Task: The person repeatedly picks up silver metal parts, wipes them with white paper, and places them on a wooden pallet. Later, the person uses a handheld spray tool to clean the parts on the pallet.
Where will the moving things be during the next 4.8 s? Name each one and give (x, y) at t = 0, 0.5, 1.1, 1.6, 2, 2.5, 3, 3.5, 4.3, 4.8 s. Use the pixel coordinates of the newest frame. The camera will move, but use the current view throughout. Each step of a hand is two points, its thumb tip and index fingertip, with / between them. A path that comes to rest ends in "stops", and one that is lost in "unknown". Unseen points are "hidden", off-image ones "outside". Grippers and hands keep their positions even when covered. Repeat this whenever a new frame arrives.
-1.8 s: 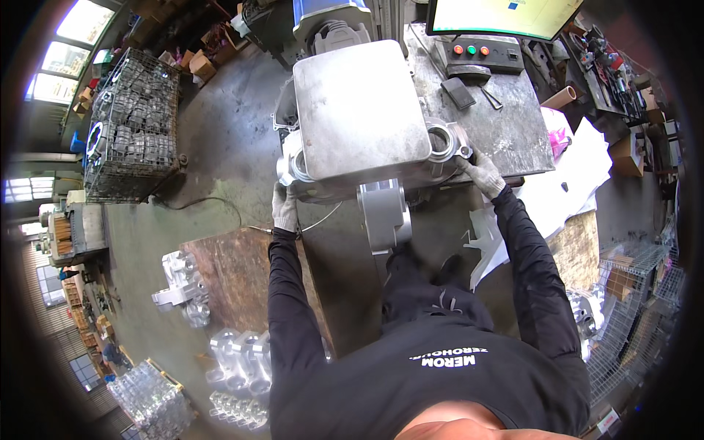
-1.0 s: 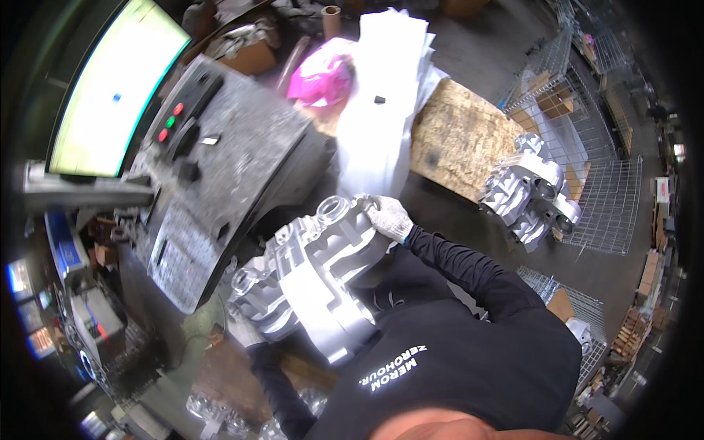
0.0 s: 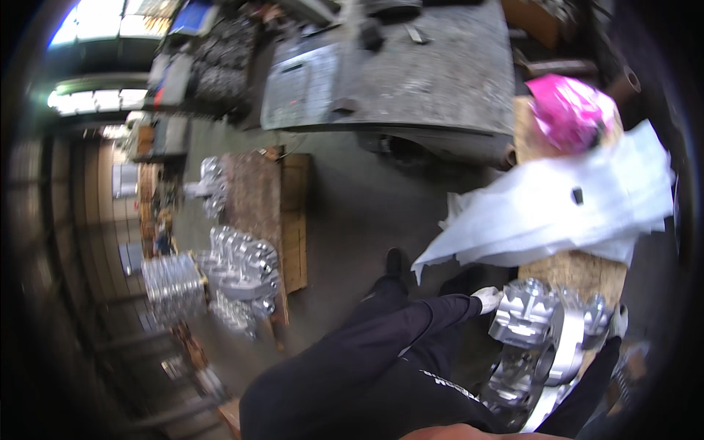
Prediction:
silver metal casting: (210, 187) (210, 187) (210, 187) (210, 187) (210, 187) (210, 187) (215, 182) (242, 184) (272, 196) (258, 196)
left hand: (504, 292)/(497, 298) (356, 237)/(359, 240) (266, 239)/(271, 240) (211, 266)/(205, 270) (216, 269)/(215, 268) (212, 268)/(212, 269) (213, 269)/(212, 268) (215, 270)/(213, 268) (221, 201)/(217, 199) (254, 174)/(258, 166)
right hand: (618, 303)/(623, 305) (485, 258)/(484, 254) (316, 172)/(319, 169) (255, 196)/(256, 192) (231, 208)/(235, 204) (219, 204)/(222, 207) (224, 195)/(229, 195) (258, 185)/(263, 191) (297, 183)/(310, 196) (294, 194)/(300, 203)

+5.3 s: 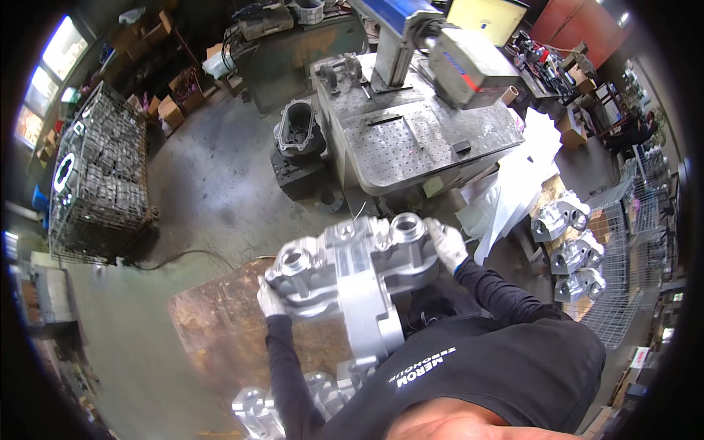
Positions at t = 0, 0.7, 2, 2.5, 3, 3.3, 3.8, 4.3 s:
silver metal casting: (354, 273) (422, 152) (418, 160) (415, 154) (416, 156) (421, 157) (421, 144) (421, 144)
left hand: (258, 275)/(274, 277) (299, 174)/(305, 167) (306, 171)/(314, 170) (309, 170)/(313, 171) (309, 172)/(310, 174) (304, 186)/(305, 183) (382, 332)/(366, 339) (379, 294)/(369, 288)
right hand: (429, 224)/(429, 235) (461, 122)/(454, 126) (454, 154)/(450, 142) (451, 153)/(448, 142) (448, 155)/(445, 147) (460, 151)/(453, 139) (450, 115)/(444, 108) (486, 194)/(484, 189)

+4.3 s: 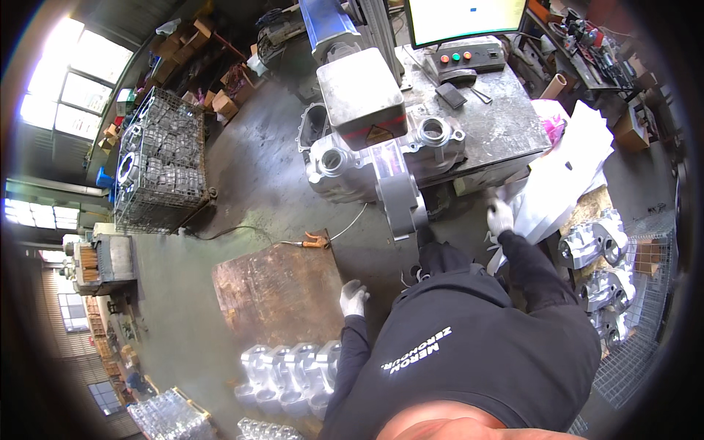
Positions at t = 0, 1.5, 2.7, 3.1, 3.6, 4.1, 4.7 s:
long white foam wrapping sheet: hidden (573, 174) (588, 160) (603, 199) (624, 286) (608, 312) (591, 282)
left hand: (362, 290)/(356, 283) (511, 244)/(507, 233) (560, 199)/(568, 186) (524, 243)/(537, 231) (463, 273)/(463, 264) (497, 289)/(487, 283) (561, 231)/(564, 216)
right hand: (491, 208)/(490, 202) (564, 211)/(568, 204) (596, 170)/(584, 169) (633, 202)/(629, 194) (668, 289)/(669, 290) (641, 264)/(643, 259) (623, 230)/(624, 227)

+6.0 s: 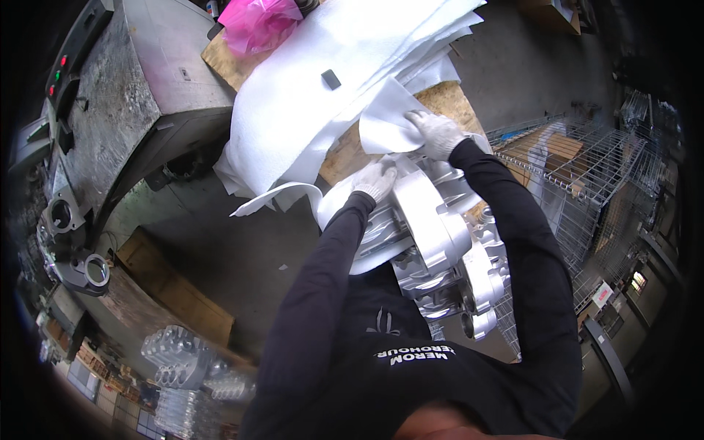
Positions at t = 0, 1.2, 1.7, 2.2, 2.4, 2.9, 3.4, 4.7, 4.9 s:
silver metal casting: (416, 203) (416, 203) (416, 203) (415, 203) (419, 207) (429, 282) (386, 371) (410, 398) (426, 387)
long white foam wrapping sheet: (368, 262) (360, 265) (359, 265) (353, 266) (351, 264) (322, 305) (276, 357) (422, 375) (436, 365)
left hand: (393, 170)/(391, 162) (362, 175)/(362, 160) (354, 161)/(352, 156) (385, 178)/(376, 167) (385, 177)/(376, 167) (348, 205)/(352, 190) (338, 321)/(340, 295) (410, 382)/(415, 376) (429, 371)/(433, 365)
right hand: (421, 142)/(408, 116) (408, 113)/(405, 116) (382, 167)/(376, 161) (451, 200)/(456, 196) (448, 212)/(450, 220) (431, 333)/(426, 304) (382, 403)/(373, 386) (421, 414)/(418, 408) (432, 400)/(431, 396)

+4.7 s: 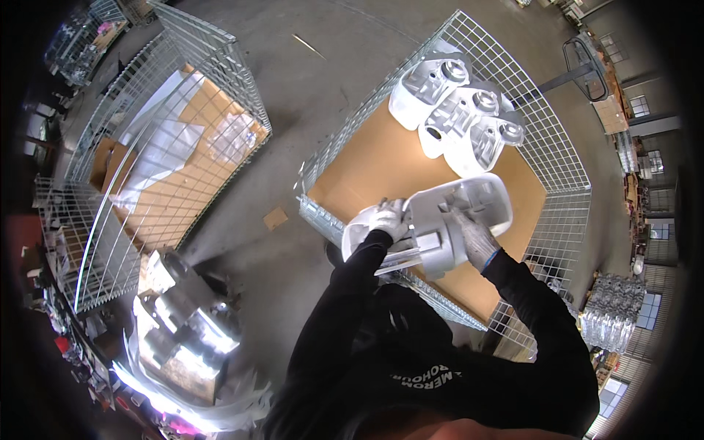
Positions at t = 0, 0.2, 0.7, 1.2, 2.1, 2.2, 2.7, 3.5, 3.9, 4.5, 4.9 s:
silver metal casting: (429, 225) (405, 180) (388, 149) (382, 157) stops
long white foam wrapping sheet: (352, 242) (334, 208) (336, 190) (332, 194) (327, 191) (334, 196) (334, 196) hidden hidden hidden hidden
left hand: (407, 215)/(400, 201) (380, 179)/(371, 169) (366, 156)/(355, 148) (351, 196)/(332, 206) (345, 194)/(324, 206) (347, 212)/(317, 218) (319, 391)/(317, 391) (376, 411)/(375, 409) (388, 392)/(385, 395) (389, 421)/(390, 418) (394, 434)/(393, 433)
right hand: (455, 206)/(443, 212) (427, 166)/(420, 167) (411, 131)/(408, 141) (408, 131)/(412, 144) (406, 120)/(411, 122) (420, 123)/(426, 121) (440, 268)/(447, 268) (247, 338)/(247, 332) (236, 389)/(237, 385) (263, 401)/(260, 397) (271, 426)/(269, 423)

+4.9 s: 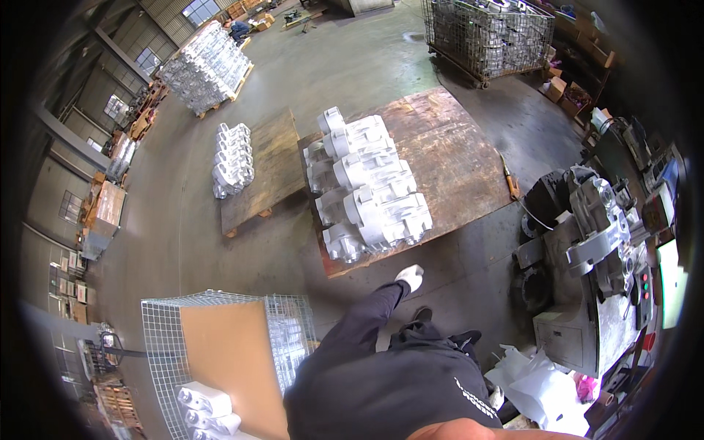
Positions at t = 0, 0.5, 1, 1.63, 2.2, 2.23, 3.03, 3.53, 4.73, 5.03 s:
left hand: (418, 276)/(420, 273) (399, 316)/(398, 313) (448, 277)/(449, 274) (456, 259)/(455, 255) (448, 257)/(446, 255) (446, 257)/(445, 255) (454, 251)/(455, 247) (453, 259)/(456, 257) (522, 216)/(521, 216) (550, 197)/(548, 186)
right hand: (500, 385)/(501, 384) (524, 346)/(525, 344) (540, 332)/(538, 330) (534, 336)/(531, 334) (518, 348)/(516, 346) (516, 348)/(513, 348) (518, 347)/(517, 346) (523, 352)/(521, 350) (564, 342)/(561, 341) (595, 327)/(588, 327)

